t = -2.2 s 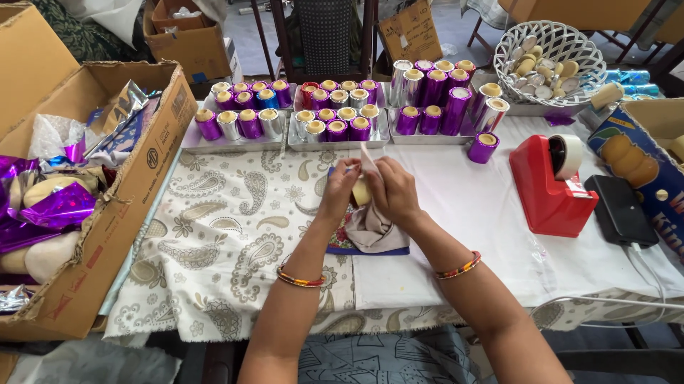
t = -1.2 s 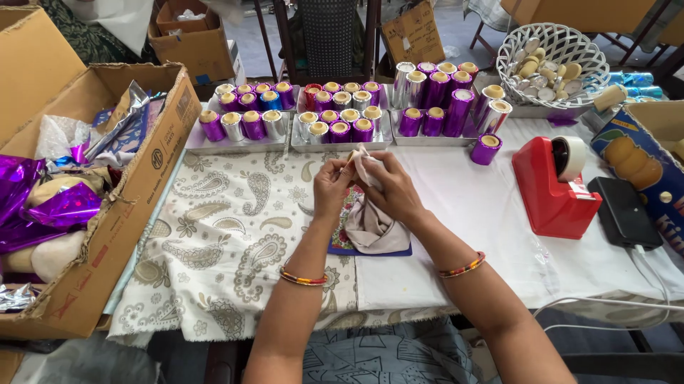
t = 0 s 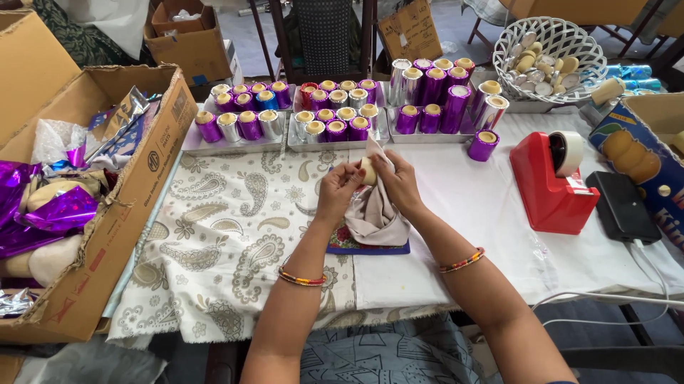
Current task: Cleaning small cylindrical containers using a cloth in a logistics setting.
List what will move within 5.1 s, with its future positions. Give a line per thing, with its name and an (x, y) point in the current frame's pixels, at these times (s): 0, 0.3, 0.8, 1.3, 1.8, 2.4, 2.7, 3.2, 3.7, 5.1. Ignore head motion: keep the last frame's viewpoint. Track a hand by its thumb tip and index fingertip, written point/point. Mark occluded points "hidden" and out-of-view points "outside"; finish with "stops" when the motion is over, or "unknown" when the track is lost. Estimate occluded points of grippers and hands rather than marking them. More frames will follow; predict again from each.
small cream cylindrical container: (368, 171) (378, 178) (374, 175) (349, 171) (363, 169) (357, 168) (355, 169) (354, 162) (338, 154) (336, 155)
beige wiping cloth: (375, 211) (392, 210) (386, 210) (374, 216) (380, 216) (377, 217) (371, 214) (370, 214) stops
left hand: (362, 172)/(363, 174) (384, 192)/(371, 186) (379, 186)/(373, 165) (351, 168)/(352, 168) (359, 170)/(358, 171) (357, 169)/(354, 176) (343, 164)/(346, 172) (340, 159)/(345, 152) (317, 152)/(326, 145) (315, 153)/(325, 144)
right hand: (378, 155)/(371, 158) (384, 150)/(369, 169) (385, 151)/(379, 157) (358, 184)/(359, 154) (358, 188)/(357, 164) (356, 193)/(361, 165) (352, 178)/(370, 152) (367, 175)/(366, 145) (357, 180)/(357, 155) (353, 186)/(354, 162)

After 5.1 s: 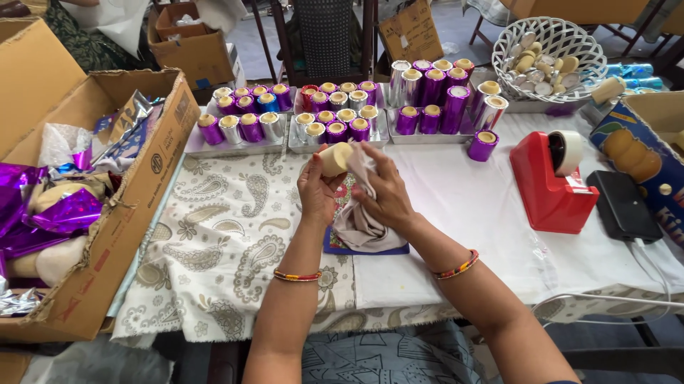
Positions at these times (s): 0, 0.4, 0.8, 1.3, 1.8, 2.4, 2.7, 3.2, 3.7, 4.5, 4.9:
small cream cylindrical container: (336, 159) (345, 165) (338, 160) (338, 163) (344, 162) (341, 164) (358, 173) (364, 187) (346, 173) (349, 179) (355, 168)
left hand: (315, 157)/(325, 148) (331, 160)/(338, 150) (319, 158)/(326, 148) (320, 158)/(329, 150) (327, 158)/(333, 149) (328, 161)/(331, 149) (365, 181)/(345, 157) (361, 174)/(356, 165) (330, 158)/(341, 163) (340, 161)/(345, 167) (355, 170)/(345, 156)
right hand: (353, 189)/(354, 166) (358, 184)/(360, 161) (354, 182)/(355, 162) (349, 189)/(352, 164) (354, 181)/(358, 158) (352, 185)/(359, 155) (378, 160)/(363, 162) (369, 165)/(371, 159) (353, 180)/(358, 165) (351, 184)/(357, 164) (368, 162)/(379, 151)

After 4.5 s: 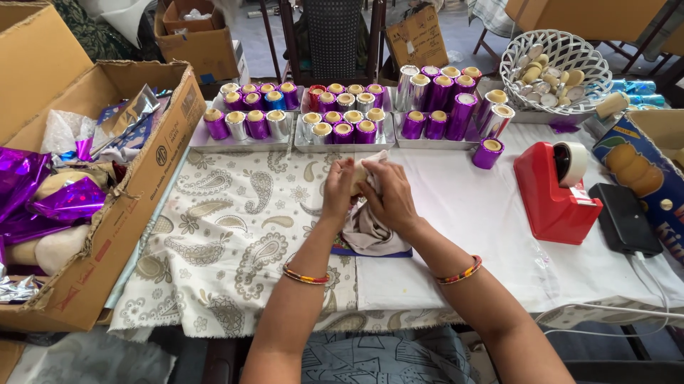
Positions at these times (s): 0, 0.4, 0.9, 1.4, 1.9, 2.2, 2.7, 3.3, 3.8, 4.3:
left hand: (349, 160)/(353, 166) (364, 170)/(354, 156) (342, 158)/(347, 168) (353, 165)/(364, 172) (339, 162)/(342, 160) (341, 165)/(342, 161) (343, 164)/(350, 165) (351, 165)/(355, 171) (347, 166)/(351, 172) (356, 165)/(354, 167)
right hand: (359, 183)/(367, 163) (377, 162)/(388, 152) (361, 178)/(368, 157) (378, 166)/(370, 150) (370, 179)/(366, 166) (366, 186)/(363, 170) (369, 180)/(364, 168) (371, 178)/(369, 165) stops

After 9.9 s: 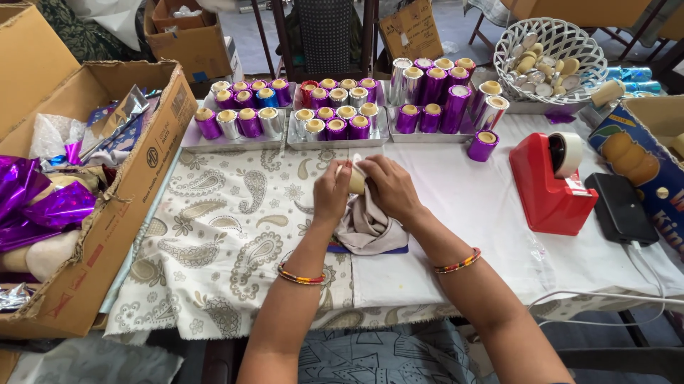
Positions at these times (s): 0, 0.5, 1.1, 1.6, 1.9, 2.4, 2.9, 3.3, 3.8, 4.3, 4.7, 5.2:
small cream cylindrical container: (355, 180) (355, 182) (356, 181) (356, 181) (356, 182) (356, 176) (353, 172) (353, 178) (348, 176) (343, 172) (352, 178) (354, 167)
beige wiping cloth: (370, 222) (370, 222) (370, 222) (370, 221) (370, 222) (371, 221) (370, 221) (369, 222) (369, 220) (367, 221) (369, 210) (364, 208)
right hand: (363, 178)/(360, 162) (364, 179)/(359, 164) (366, 176)/(363, 163) (365, 177)/(360, 163) (367, 177)/(361, 164) (369, 174)/(365, 161) (368, 173)/(364, 158) (365, 176)/(363, 165) (363, 179)/(359, 168) (351, 186)/(362, 172) (362, 169)/(377, 163) (369, 161)/(363, 148)

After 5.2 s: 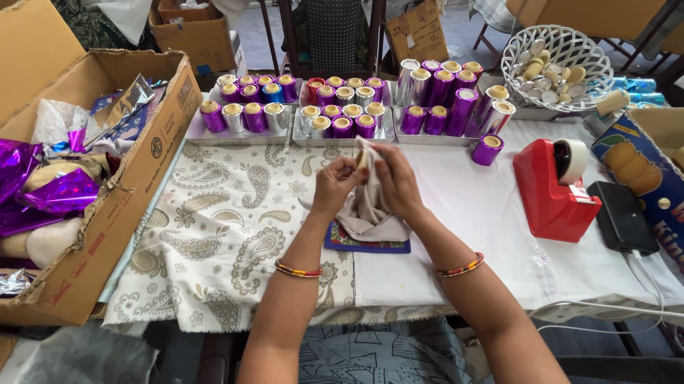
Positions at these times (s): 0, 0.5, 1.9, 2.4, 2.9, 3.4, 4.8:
left hand: (365, 170)/(361, 169) (350, 159)/(350, 165) (352, 160)/(355, 160) (355, 162)/(357, 167) stops
right hand: (378, 159)/(372, 147) (359, 178)/(363, 147) (356, 184)/(363, 149) (358, 184)/(364, 148) (355, 187)/(360, 150) (358, 191)/(364, 152) (365, 189)/(365, 152)

